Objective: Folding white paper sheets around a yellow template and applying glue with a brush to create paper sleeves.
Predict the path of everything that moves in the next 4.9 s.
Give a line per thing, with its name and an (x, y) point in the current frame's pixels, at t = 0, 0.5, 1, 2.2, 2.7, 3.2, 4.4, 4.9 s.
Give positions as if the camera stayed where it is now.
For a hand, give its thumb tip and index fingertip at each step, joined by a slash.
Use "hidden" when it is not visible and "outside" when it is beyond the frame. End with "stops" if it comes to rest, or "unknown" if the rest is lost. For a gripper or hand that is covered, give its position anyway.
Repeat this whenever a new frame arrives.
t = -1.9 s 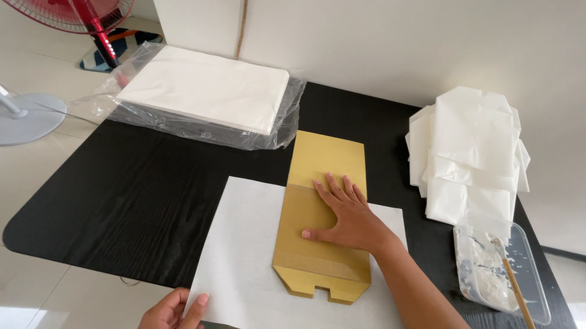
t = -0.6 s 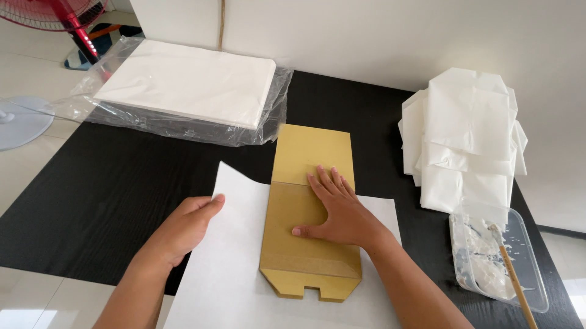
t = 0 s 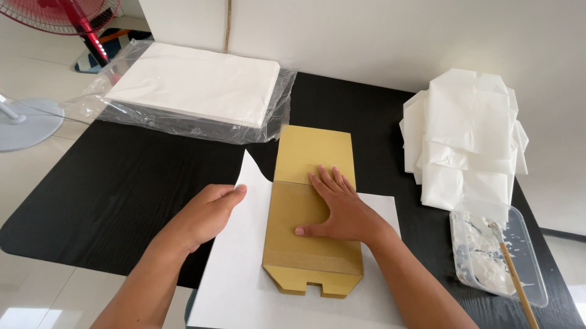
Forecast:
white paper sheet: (298, 260) (313, 262) (316, 262) (321, 263) (305, 265) (309, 258) (290, 254) (291, 257)
yellow cardboard template: (314, 209) (314, 208) (313, 211) (316, 213) (300, 211) stops
left hand: (239, 189)/(246, 206) (276, 188)/(277, 210) (281, 238)/(281, 208) (300, 291)/(299, 221) (294, 292)/(281, 235) (264, 310)/(266, 251) (306, 294)/(308, 253) (307, 301)/(307, 257)
right hand: (296, 235)/(312, 178) (296, 233)/(311, 177) (323, 204)/(316, 171) (335, 207)/(347, 167) (320, 217)/(338, 170) (378, 323)/outside (387, 283)/(390, 280) (393, 286)/(392, 285)

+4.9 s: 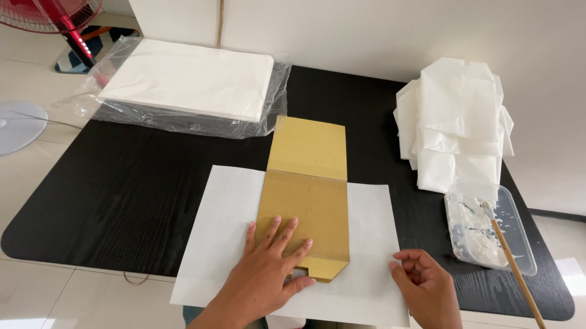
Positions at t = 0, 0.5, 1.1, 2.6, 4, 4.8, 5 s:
white paper sheet: (296, 242) (305, 234) (306, 235) (312, 233) (323, 237) (327, 242) (329, 240)
yellow cardboard template: (306, 196) (316, 190) stops
left hand: (315, 281)/(311, 241) (308, 256)/(306, 230) (309, 259)/(304, 231) (228, 244)/(185, 236) (301, 267)/(295, 271) (288, 234)/(294, 174) (291, 229)/(296, 176)
right hand: (394, 263)/(393, 262) (402, 256)/(401, 257) (405, 258)/(403, 258) (329, 239)/(335, 213) stops

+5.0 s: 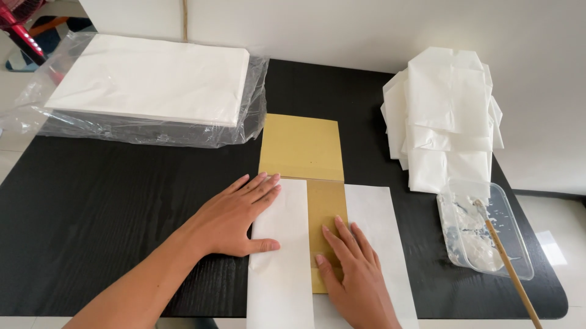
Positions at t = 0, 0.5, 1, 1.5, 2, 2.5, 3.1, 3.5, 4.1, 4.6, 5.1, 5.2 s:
white paper sheet: (320, 256) (319, 257) (320, 260) (320, 260) (321, 261) (321, 257) (321, 236) (319, 233) (315, 233) (319, 233) stops
yellow cardboard template: (302, 200) (302, 201) (301, 205) (299, 208) (299, 207) (299, 206) (302, 189) stops
left hand: (279, 247)/(281, 188) (276, 244)/(274, 183) (274, 245)/(271, 181) (274, 246)/(271, 182) (274, 247)/(271, 183) (274, 240)/(274, 184) (273, 202)/(277, 170) (275, 196)/(279, 186) (271, 262)/(284, 182) (276, 261)/(286, 182) (269, 273)/(291, 188) (269, 274)/(291, 188)
right hand: (319, 259)/(325, 227) (323, 263)/(329, 229) (326, 266)/(324, 229) (335, 270)/(322, 236) (329, 267)/(321, 238) (326, 270)/(322, 238) (317, 264)/(317, 230) (312, 268)/(311, 237) (312, 272)/(314, 247) (320, 273)/(314, 253) (316, 275)/(311, 258) (316, 273)/(311, 260)

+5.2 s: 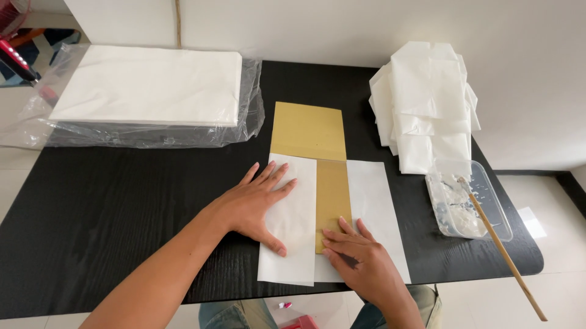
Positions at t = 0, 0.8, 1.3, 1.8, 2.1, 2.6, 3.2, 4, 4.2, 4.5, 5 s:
left hand: (283, 259)/(296, 180) (294, 258)/(297, 175) (299, 212)/(307, 181) (301, 211)/(295, 174) (301, 216)/(293, 176) (287, 220)/(283, 176) (288, 236)/(288, 168) (291, 240)/(289, 166) (293, 239)/(288, 165) (294, 237)/(289, 165) (299, 234)/(288, 166)
right hand: (326, 254)/(321, 244) (309, 252)/(320, 230) (306, 240)/(306, 214) (307, 242)/(309, 217) (307, 246)/(309, 222) (311, 247)/(314, 213) (307, 250)/(316, 217) (261, 297)/(258, 268) (271, 324)/(257, 302) (377, 265)/(395, 249) (368, 249)/(408, 231)

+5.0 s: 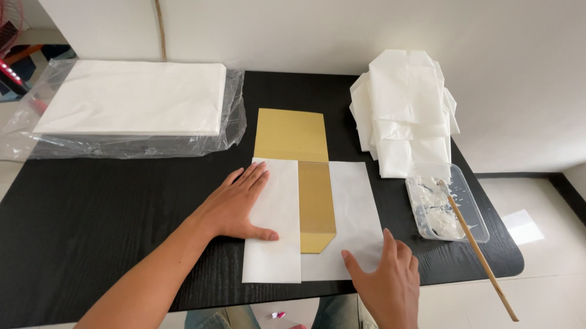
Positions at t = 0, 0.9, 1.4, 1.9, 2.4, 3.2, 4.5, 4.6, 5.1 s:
white paper sheet: (310, 219) (307, 219) (285, 222) (287, 223) (287, 224) (282, 220) (282, 210) (281, 209) (284, 204)
left hand: (278, 239)/(268, 172) (282, 238)/(268, 171) (284, 237)/(285, 187) (289, 236)/(296, 193) (287, 244)/(298, 212) (287, 201)/(276, 167) (296, 197)/(294, 173) (298, 205)/(294, 176) (297, 211)/(296, 180)
right hand: (346, 254)/(387, 234) (348, 250)/(355, 246) (315, 265)/(316, 260) (296, 269)/(296, 254) (310, 213)/(309, 184) (315, 175)/(315, 160) (317, 131)/(334, 134) (304, 133)/(336, 130) (322, 128)/(326, 137)

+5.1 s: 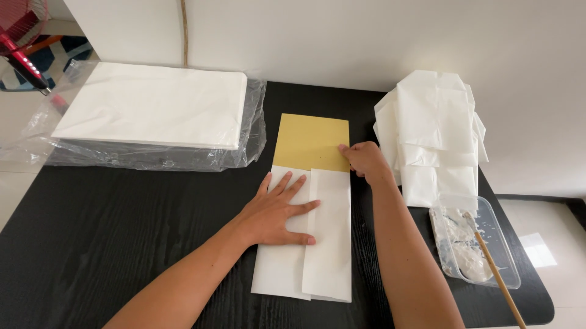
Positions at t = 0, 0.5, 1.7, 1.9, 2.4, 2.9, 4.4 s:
white paper sheet: (306, 231) (312, 225) (311, 211) (310, 213) (309, 212) (309, 212) (313, 206)
yellow cardboard template: (310, 186) (312, 183) (316, 172) stops
left hand: (321, 243)/(318, 205) (316, 248)/(317, 213) (312, 238)/(331, 237) (312, 240)/(330, 239) (313, 232)/(315, 204) (295, 196)/(286, 173) (310, 194)/(319, 177)
right hand: (345, 147)/(347, 156) (349, 146)/(347, 154) (350, 147)/(353, 150) (350, 146)/(352, 149) (350, 146)/(356, 146) (351, 169)/(351, 158) (284, 249)/(308, 203)

